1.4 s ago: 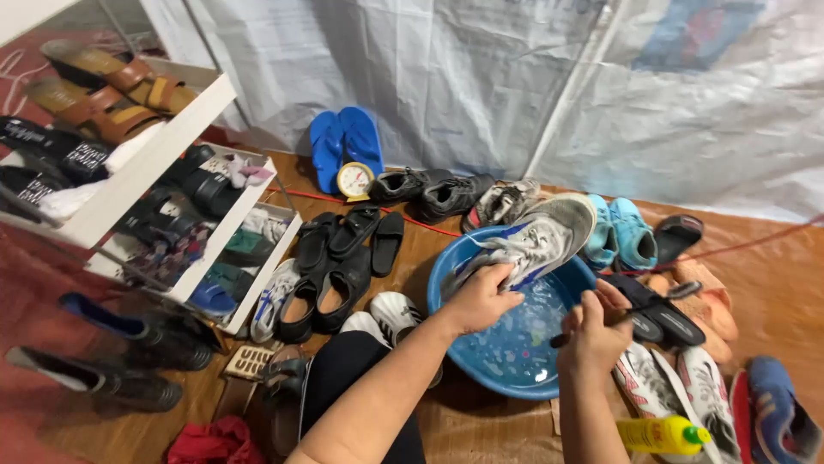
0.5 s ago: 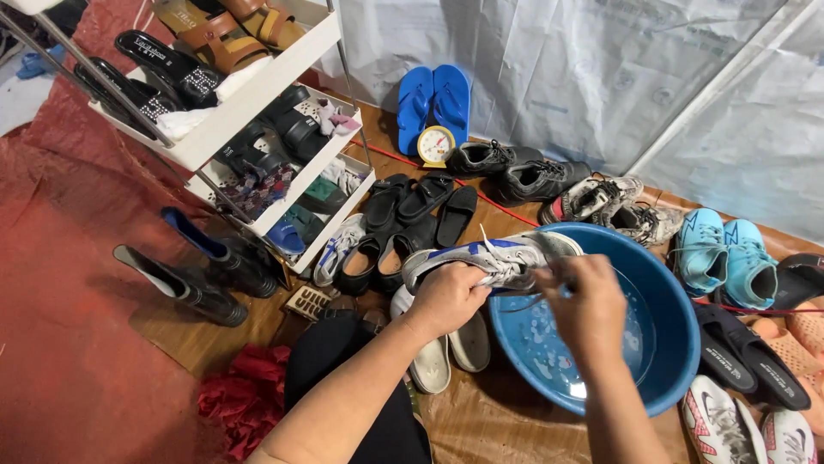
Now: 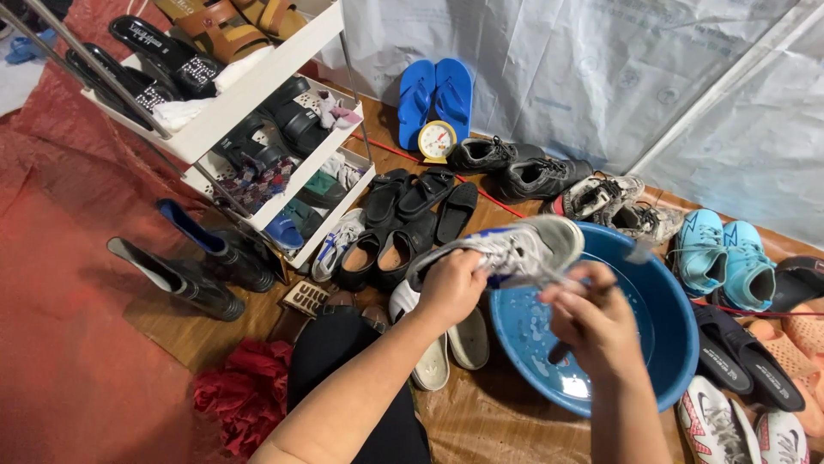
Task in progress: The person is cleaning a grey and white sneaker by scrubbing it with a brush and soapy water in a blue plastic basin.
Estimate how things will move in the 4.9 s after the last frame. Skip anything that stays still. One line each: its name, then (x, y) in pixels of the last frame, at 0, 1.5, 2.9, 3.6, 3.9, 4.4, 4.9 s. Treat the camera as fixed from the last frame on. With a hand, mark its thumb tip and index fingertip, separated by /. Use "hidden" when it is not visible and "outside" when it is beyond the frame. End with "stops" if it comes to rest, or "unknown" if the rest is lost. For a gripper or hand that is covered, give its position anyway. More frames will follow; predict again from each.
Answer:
grey and white sneaker with blue stripes: (502, 255) (509, 272) (528, 290) (537, 298) (529, 305) (528, 303) (547, 282)
dark toothbrush: (595, 304) (503, 409) stops
white shoelace: (521, 259) (531, 279) (552, 283) (545, 292) (557, 296) (557, 292) (511, 259)
left hand: (484, 274)/(481, 270) (493, 290)/(493, 288) (534, 340)/(529, 307) (533, 289)/(531, 300) (522, 294)/(512, 308) (525, 292)/(510, 310) (566, 297)/(562, 302)
right hand: (569, 294)/(577, 276) (522, 292)/(544, 285) (545, 303)/(541, 307) (550, 321)/(556, 307) (582, 307)/(586, 285) (590, 287)/(585, 275) (565, 317)/(536, 274)

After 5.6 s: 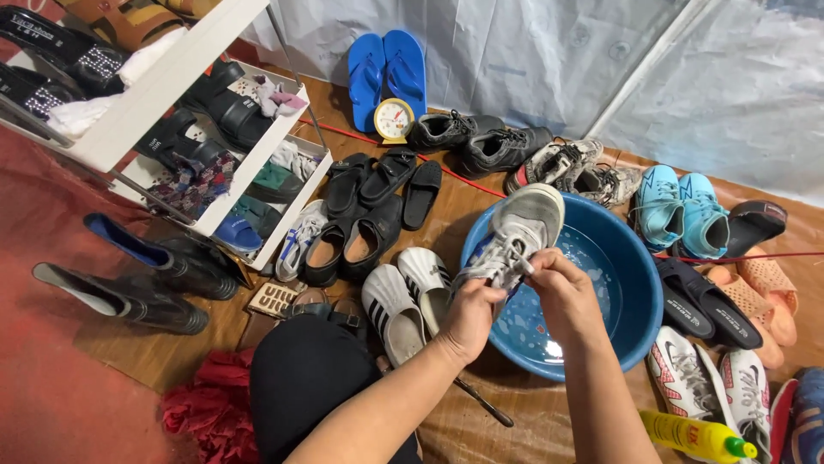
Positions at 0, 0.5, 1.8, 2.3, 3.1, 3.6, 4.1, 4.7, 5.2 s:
grey and white sneaker with blue stripes: (512, 242) (516, 257) (497, 280) (442, 248) (515, 261) (503, 245) (485, 244) (477, 235) (482, 244)
white shoelace: (505, 259) (510, 264) (503, 284) (449, 319) (512, 296) (491, 263) (485, 266) (493, 260) (482, 299)
left hand: (507, 293)/(516, 269) (492, 282)/(497, 278) (514, 309)/(509, 304) (439, 254)/(450, 253) (479, 282)/(503, 293) (450, 248)/(473, 257) (429, 232)/(466, 230) (433, 240)/(449, 236) (451, 265)/(453, 259)
right hand: (530, 270)/(528, 272) (532, 290)/(515, 281) (517, 300)/(527, 300) (503, 402)/(488, 390) (519, 283)/(521, 275) (514, 300)/(506, 291) (513, 302)/(487, 289) (575, 291)/(559, 299) (517, 337)/(506, 346)

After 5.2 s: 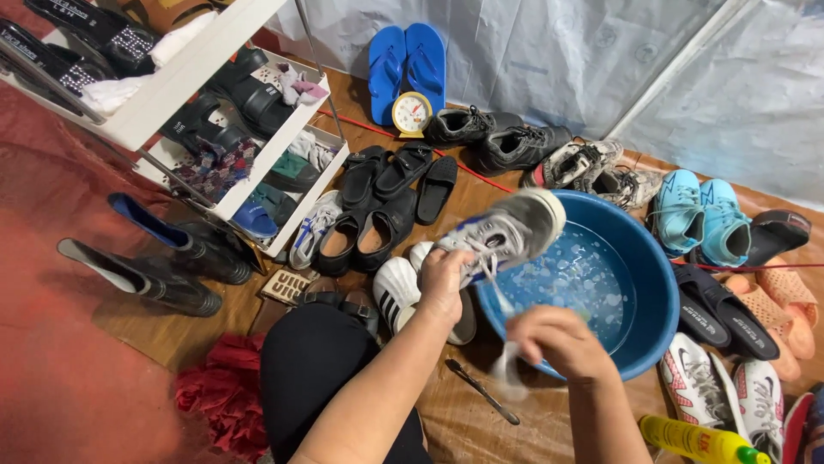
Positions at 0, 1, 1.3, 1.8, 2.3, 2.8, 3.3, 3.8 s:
grey and white sneaker with blue stripes: (497, 237) (500, 268) (505, 282) (474, 272) (515, 284) (532, 290) (525, 335) (506, 308)
white shoelace: (496, 290) (510, 306) (522, 278) (514, 297) (575, 309) (540, 299) (544, 326) (510, 292)
left hand: (465, 256)/(467, 250) (497, 287)/(488, 292) (502, 291)/(489, 295) (507, 298)/(501, 292) (506, 294)/(508, 300) (524, 277)/(519, 269) (524, 306)/(509, 300) (503, 279)/(490, 282)
right hand: (529, 330)/(517, 337) (526, 286)/(526, 288) (542, 267)/(526, 273) (527, 333)/(524, 303) (594, 303)/(590, 305) (586, 329)/(573, 297) (604, 320)/(599, 342) (576, 298)/(573, 269)

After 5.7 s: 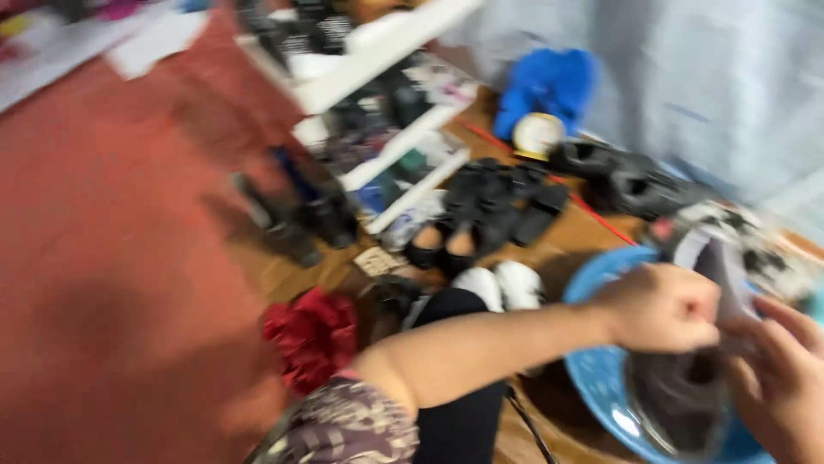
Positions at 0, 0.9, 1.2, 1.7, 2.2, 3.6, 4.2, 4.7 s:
grey and white sneaker with blue stripes: (689, 345) (680, 385) (618, 363) (614, 360) (606, 353) (699, 398) (724, 282) (726, 244)
white shoelace: hidden (764, 366) (674, 400) (704, 390) (739, 376) (701, 359) (698, 332) (656, 339)
left hand: (705, 330)/(691, 324) (671, 360)/(661, 354) (642, 356)/(635, 349) (623, 346)/(623, 346) (640, 319)/(627, 316) (672, 401)/(661, 369) (652, 339)/(688, 279) (645, 310)/(694, 245)
right hand: (739, 367)/(743, 336) outside (738, 457)/(701, 451) outside outside (706, 369)/(704, 377) (629, 440)/(610, 390) outside/(564, 411)

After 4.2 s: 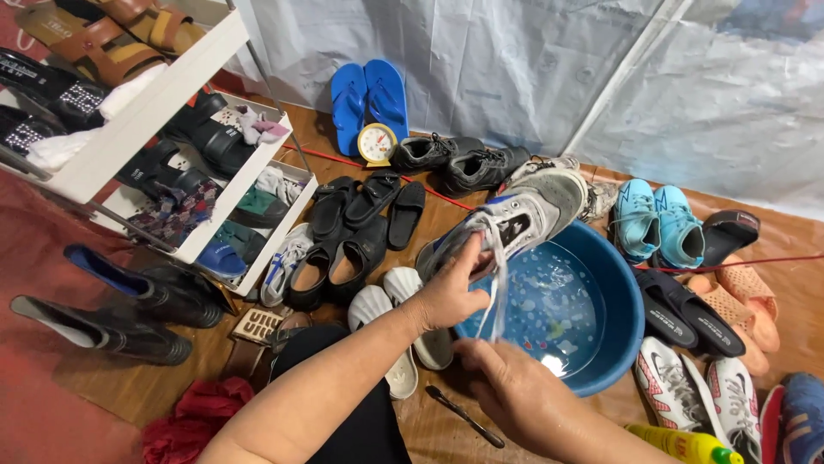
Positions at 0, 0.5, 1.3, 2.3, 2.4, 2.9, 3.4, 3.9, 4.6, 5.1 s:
grey and white sneaker with blue stripes: (509, 224) (495, 195) (531, 220) (529, 179) (534, 171) (517, 202) (511, 210) (513, 214) (522, 208) (526, 214)
white shoelace: (496, 277) (473, 297) (528, 261) (500, 218) (488, 214) (496, 227) (510, 241) (517, 250) stops
left hand: (481, 293)/(486, 232) (465, 272)/(476, 204) (492, 292)/(506, 243) (559, 269)/(540, 217) (500, 224)/(535, 203) (550, 250)/(543, 237) (545, 273)/(531, 237) (549, 288)/(545, 261) (518, 261)/(520, 249) (543, 268)/(524, 272)
right hand: (481, 395)/(453, 360) (460, 438)/(424, 400) (557, 291)/(555, 300) (524, 246)/(535, 216) (530, 246)/(545, 201) (524, 258)/(537, 226) (530, 264)/(531, 210) (519, 265)/(526, 235) (538, 256)/(546, 249) (543, 262)/(549, 239)

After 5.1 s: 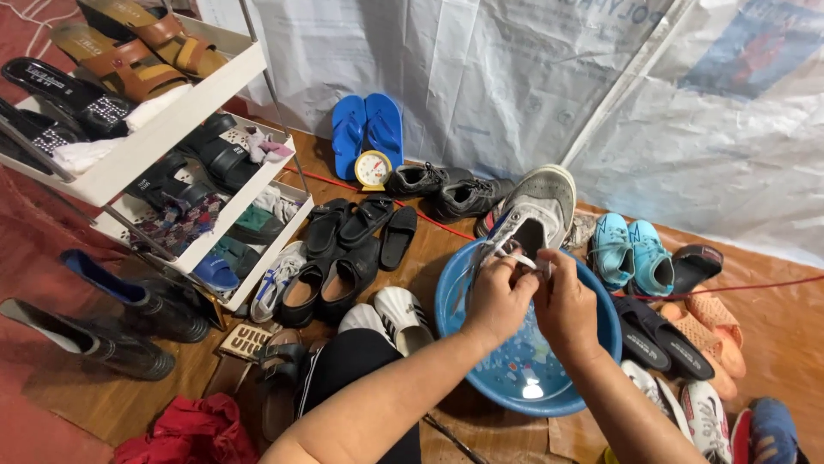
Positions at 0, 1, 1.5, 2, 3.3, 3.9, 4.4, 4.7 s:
grey and white sneaker with blue stripes: (525, 227) (527, 192) (460, 168) (448, 182) (452, 200) (456, 200) (464, 259) (461, 272)
dark toothbrush: (455, 440) (455, 440) (455, 440) (455, 440) (455, 440) (455, 440) (481, 383) (544, 290)
white shoelace: (519, 259) (533, 259) (726, 339) (822, 378) (736, 454) (644, 442) stops
left hand: (542, 276)/(523, 280) (431, 203)/(512, 179) (366, 184)/(447, 162) (377, 184)/(440, 167) (395, 194)/(443, 178) (409, 204)/(444, 193) (461, 276)/(480, 274) (478, 306)/(471, 316)
right hand: (539, 273)/(545, 251) (554, 289)/(569, 250) unknown

